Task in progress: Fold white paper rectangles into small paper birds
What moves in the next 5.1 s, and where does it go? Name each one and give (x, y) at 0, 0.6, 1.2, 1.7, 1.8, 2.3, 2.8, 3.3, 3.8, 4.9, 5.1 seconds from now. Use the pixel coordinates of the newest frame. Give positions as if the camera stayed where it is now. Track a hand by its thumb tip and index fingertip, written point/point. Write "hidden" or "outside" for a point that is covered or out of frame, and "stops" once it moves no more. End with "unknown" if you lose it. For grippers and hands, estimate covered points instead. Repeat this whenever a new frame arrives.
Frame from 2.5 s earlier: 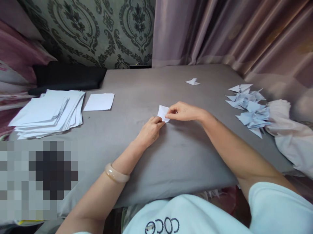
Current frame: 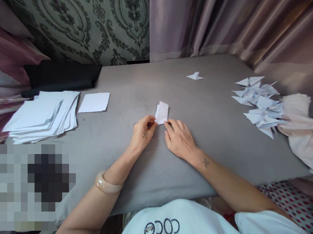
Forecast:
left hand: (155, 124)/(156, 121) (154, 125)/(155, 120) (157, 125)/(158, 125) (155, 125)/(157, 125) (157, 125)/(157, 126) (159, 124)/(160, 124) (163, 123)/(161, 125) (159, 127)/(162, 125) (151, 130)/(155, 125) (148, 129)/(155, 126) (143, 124)/(152, 119)
right hand: (166, 132)/(164, 122) (164, 133)/(161, 124) (167, 126)/(161, 122) (170, 123)/(163, 123) (170, 124)/(163, 122) (173, 123)/(165, 122) (173, 124)/(165, 123) (173, 127)/(165, 126) (172, 128)/(162, 123) (169, 131)/(165, 126) (172, 130)/(166, 125)

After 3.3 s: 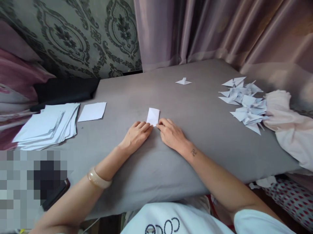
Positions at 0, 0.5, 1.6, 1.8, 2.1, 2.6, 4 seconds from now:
left hand: (149, 130)/(153, 127) (142, 133)/(147, 129) (139, 133)/(146, 129) (135, 128)/(143, 123) (141, 127)/(150, 123) (145, 126)/(151, 122) (154, 129)/(153, 131)
right hand: (162, 129)/(155, 128) (161, 130)/(152, 126) (158, 133)/(155, 129) (161, 132)/(156, 127) (159, 130)/(159, 117) (162, 121)/(160, 116) (162, 128)/(161, 130)

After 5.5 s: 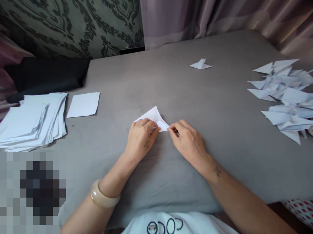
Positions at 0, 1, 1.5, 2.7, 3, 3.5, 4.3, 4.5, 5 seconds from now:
white folded paper: (154, 118) (155, 118) (155, 118) (155, 120) (164, 118) (160, 121) (157, 121) stops
left hand: (158, 128)/(156, 129) (158, 128)/(156, 129) (158, 128)/(157, 129) (154, 132)/(157, 130) (158, 130)/(161, 131) (154, 140)/(155, 137) (152, 135)/(152, 138) stops
right hand: (171, 129)/(171, 132) (174, 128)/(174, 129) (179, 127)/(177, 127) (173, 137)/(172, 136) (168, 136)/(164, 129) (167, 135)/(164, 132) (163, 129)/(167, 133) (163, 128)/(167, 131) (164, 126)/(167, 130)

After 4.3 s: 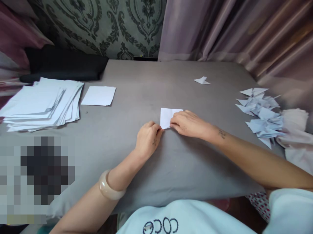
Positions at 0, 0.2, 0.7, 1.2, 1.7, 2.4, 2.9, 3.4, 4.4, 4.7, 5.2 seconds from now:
left hand: (161, 129)/(160, 132) (161, 129)/(160, 131) (161, 128)/(160, 132) (160, 129)/(159, 132) (155, 127)/(158, 126) (162, 133)/(169, 131) (162, 133)/(171, 126) (171, 138)/(170, 129) (162, 134)/(162, 134) (161, 128)/(160, 130) (160, 129)/(159, 130)
right hand: (172, 125)/(174, 129) (173, 123)/(174, 128) (173, 122)/(175, 127) (173, 122)/(174, 125) (173, 124)/(171, 124) (179, 111)/(176, 111) (181, 125)/(177, 119) (178, 128)/(173, 122) (178, 133)/(170, 127) (178, 134)/(169, 128) (176, 136)/(168, 131)

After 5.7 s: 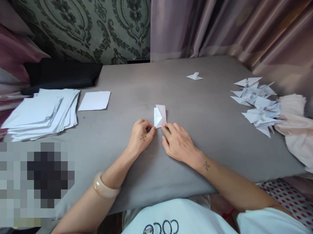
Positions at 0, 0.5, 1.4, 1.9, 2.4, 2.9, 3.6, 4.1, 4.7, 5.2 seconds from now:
left hand: (154, 127)/(154, 130) (149, 123)/(148, 127) (148, 124)/(154, 121) (150, 126)/(157, 120) (158, 128)/(161, 128) (158, 128)/(162, 128) (159, 128)/(158, 129) (143, 135)/(158, 129) (159, 124)/(158, 127) (158, 122)/(156, 126)
right hand: (164, 137)/(162, 128) (161, 139)/(159, 128) (164, 136)/(158, 128) (172, 122)/(168, 112) (174, 119)/(170, 108) (173, 128)/(166, 126) (169, 127)/(167, 129) (168, 127)/(167, 129) (168, 125)/(167, 127) (167, 124)/(168, 127)

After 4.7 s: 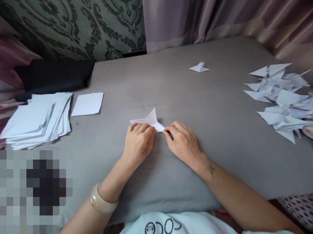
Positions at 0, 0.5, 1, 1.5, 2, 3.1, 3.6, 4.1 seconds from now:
white folded paper: (151, 121) (152, 120) (152, 120) (152, 120) (152, 120) (152, 122) (160, 121) (161, 121)
left hand: (155, 131)/(155, 133) (154, 128)/(153, 131) (155, 127)/(152, 130) (155, 127)/(152, 129) (154, 127)/(152, 129) (148, 130)/(150, 129) (152, 133)/(155, 130) (154, 140)/(153, 142)
right hand: (165, 131)/(165, 133) (165, 129)/(166, 132) (164, 129)/(167, 131) (169, 129)/(170, 130) (169, 130)/(162, 131) (163, 140)/(162, 136) (167, 135)/(162, 134) (164, 136)/(163, 135)

